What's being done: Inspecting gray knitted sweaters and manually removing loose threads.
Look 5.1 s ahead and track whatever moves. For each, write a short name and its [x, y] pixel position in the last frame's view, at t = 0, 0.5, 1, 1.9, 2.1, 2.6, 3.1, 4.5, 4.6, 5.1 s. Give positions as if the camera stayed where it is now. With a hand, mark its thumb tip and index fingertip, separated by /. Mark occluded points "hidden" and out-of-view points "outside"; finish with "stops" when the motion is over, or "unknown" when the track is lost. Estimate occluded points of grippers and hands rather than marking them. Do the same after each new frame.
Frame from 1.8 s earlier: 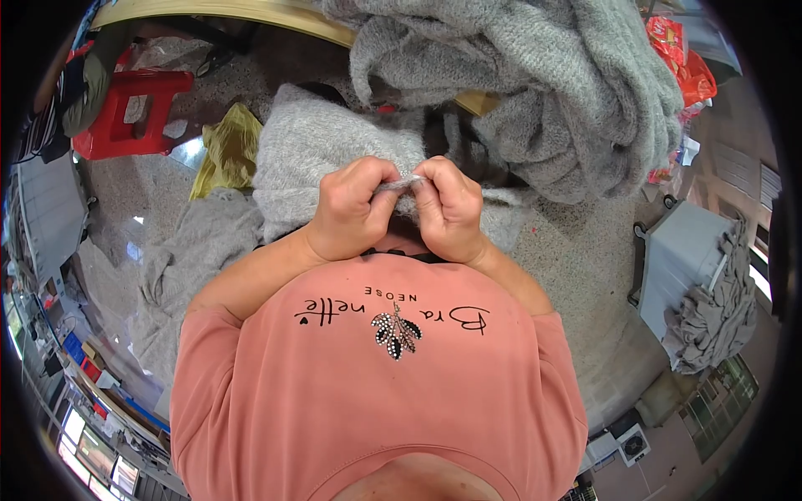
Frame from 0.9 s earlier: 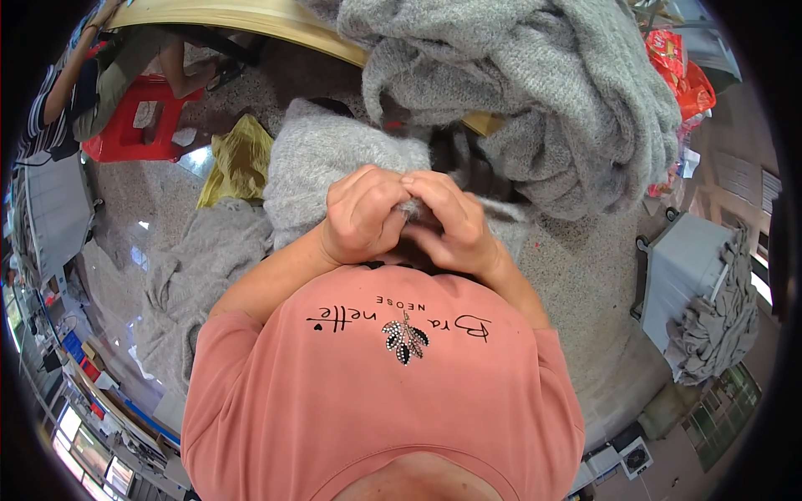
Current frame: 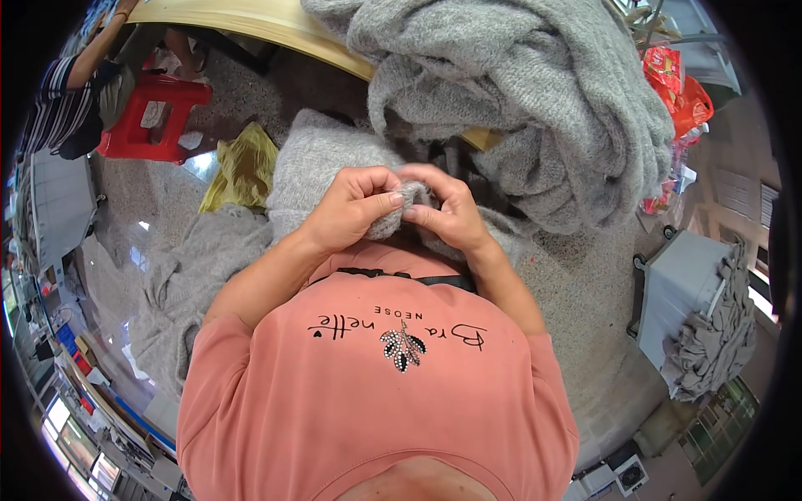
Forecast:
gray knitted sweater: [328, 159] [327, 159] [336, 160] [359, 145] [348, 149] [346, 157] [342, 159] [342, 163] [341, 163] [347, 168]
left hand: [402, 201]/[402, 205] [388, 186]/[389, 192] [395, 193]/[396, 200] [390, 172]/[388, 182] [407, 183]/[407, 190] [415, 196]/[415, 200] [414, 209]/[413, 204] [392, 213]/[394, 208] [391, 210]/[393, 207] [393, 204]/[391, 204]
right hand: [403, 208]/[404, 181] [405, 199]/[402, 199] [399, 206]/[401, 203] [488, 212]/[483, 197] [467, 219]/[460, 208] [421, 229]/[417, 219] [423, 222]/[422, 215] [413, 221]/[411, 211] [415, 220]/[413, 213] [413, 222]/[415, 219]

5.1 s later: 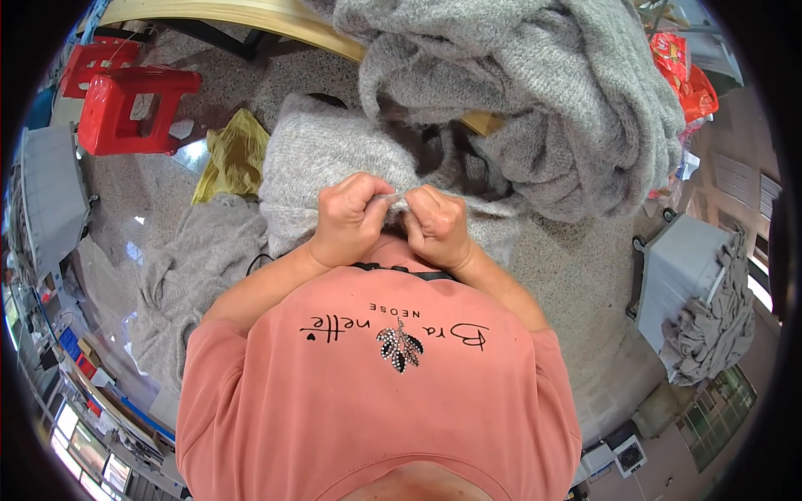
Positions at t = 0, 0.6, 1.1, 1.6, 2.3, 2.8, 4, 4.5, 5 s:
left hand: [388, 194]/[387, 194] [386, 194]/[388, 194] [401, 212]/[401, 208] [387, 201]/[397, 197] [396, 203]/[403, 204] [363, 198]/[365, 196] [398, 196]/[399, 189] [399, 195]/[399, 197] [393, 179]/[394, 187]
right hand: [411, 211]/[413, 209] [401, 197]/[406, 198] [412, 197]/[410, 186] [415, 210]/[411, 199] [411, 227]/[409, 223] [457, 182]/[454, 176] [427, 229]/[416, 221] [398, 207]/[398, 186] [434, 207]/[439, 190]

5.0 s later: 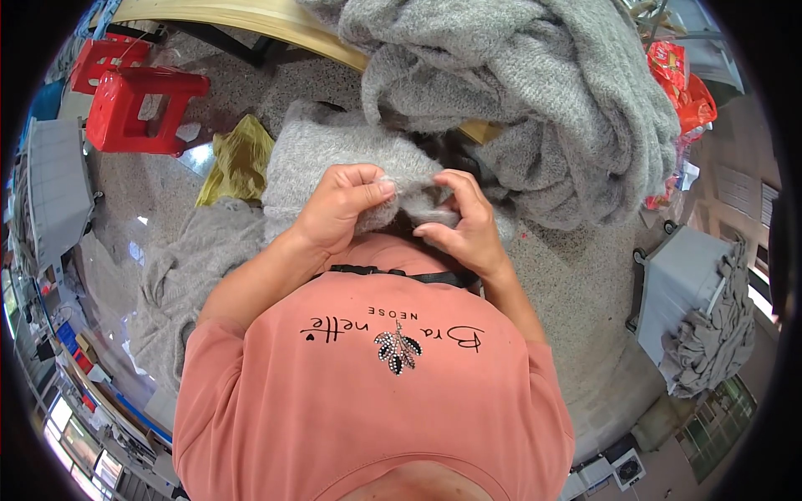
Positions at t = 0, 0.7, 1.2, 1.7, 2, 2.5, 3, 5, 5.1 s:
gray knitted sweater: [338, 150] [339, 148] [339, 153] [335, 153] [339, 154] [343, 158] [337, 153] [134, 460] [142, 445]
left hand: [391, 184]/[393, 191] [409, 178]/[408, 187] [421, 186]/[421, 193] [407, 206]/[409, 194] [396, 209]/[401, 200] [393, 207]/[398, 201] [390, 196]/[396, 194] outside [137, 471]/[139, 473]
right hand: [431, 213]/[437, 197] [461, 215]/[456, 204] [434, 223]/[433, 218] [424, 210]/[422, 200] [417, 209]/[411, 202] [422, 210]/[416, 200] [418, 214]/[417, 208] [418, 197]/[412, 182] [418, 199]/[412, 184]

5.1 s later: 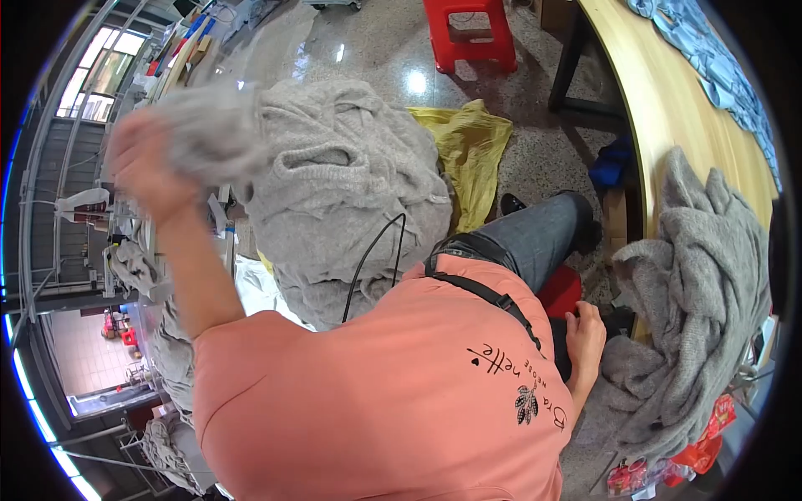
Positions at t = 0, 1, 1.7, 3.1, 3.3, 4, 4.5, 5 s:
gray knitted sweater: [207, 132] [335, 176] hidden [355, 158] [358, 167] [575, 223] stops
gray knitted sweater: [708, 288] [708, 288] [708, 288] [708, 288] [708, 288] [698, 309] [685, 345] [680, 270]
left hand: [166, 130]/[159, 134] [302, 197]/[286, 181] [419, 152]/[420, 138] [362, 199]/[351, 179] [347, 227]/[336, 218] [589, 186]/[609, 177] [679, 379]/[683, 370] [635, 278]/[652, 282]
right hand: [570, 315]/[579, 304] [561, 318]/[568, 307] [547, 307]/[547, 305] [550, 314]/[558, 304] [552, 316]/[561, 307] [657, 422]/[677, 436] [624, 379]/[635, 378] [649, 356]/[685, 364]

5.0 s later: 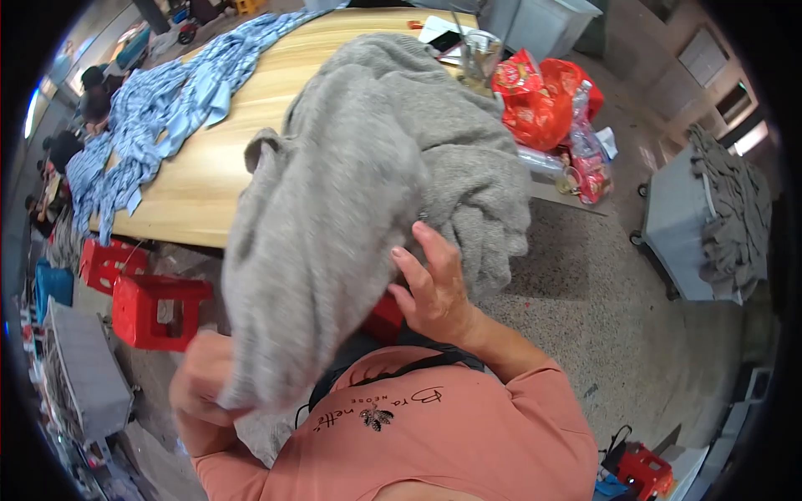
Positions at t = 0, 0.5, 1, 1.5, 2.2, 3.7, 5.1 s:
gray knitted sweater: [326, 238] [309, 296] [247, 405] [372, 331] [357, 331] [380, 321] [356, 327]
left hand: [266, 403]/[266, 388] [160, 348]/[151, 326] outside [296, 332]/[297, 310] [307, 343]/[297, 330] [380, 335]/[368, 303] [385, 323]/[387, 323]
right hand: [402, 281]/[398, 250] [383, 374]/[373, 353] [294, 328]/[267, 302] [462, 340]/[469, 332] [392, 320]/[397, 306] [411, 347]/[397, 332] [408, 332]/[404, 325]

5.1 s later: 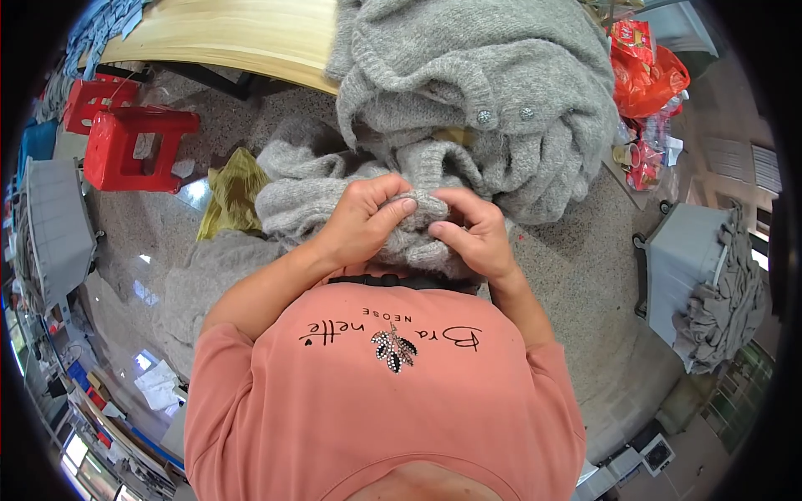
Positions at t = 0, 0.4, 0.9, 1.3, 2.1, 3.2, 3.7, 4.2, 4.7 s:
gray knitted sweater: [357, 194] [359, 194] [377, 202] [385, 198] [368, 190] [360, 178] [360, 180] [375, 193] [375, 195]
left hand: [413, 208]/[414, 208] [416, 234]/[419, 230] [399, 205]/[402, 202] [404, 205]/[407, 201] [406, 215]/[413, 204] [394, 206]/[406, 196] [392, 213]/[402, 204] [392, 204]/[392, 206] [397, 210]/[397, 212]
right hand: [435, 229]/[434, 217] [433, 217]/[430, 214] [422, 250]/[425, 226] [436, 259]/[426, 252] [428, 225]/[424, 215] [430, 214]/[426, 205] [437, 204]/[428, 187] [453, 223]/[446, 199] [428, 197]/[423, 208]

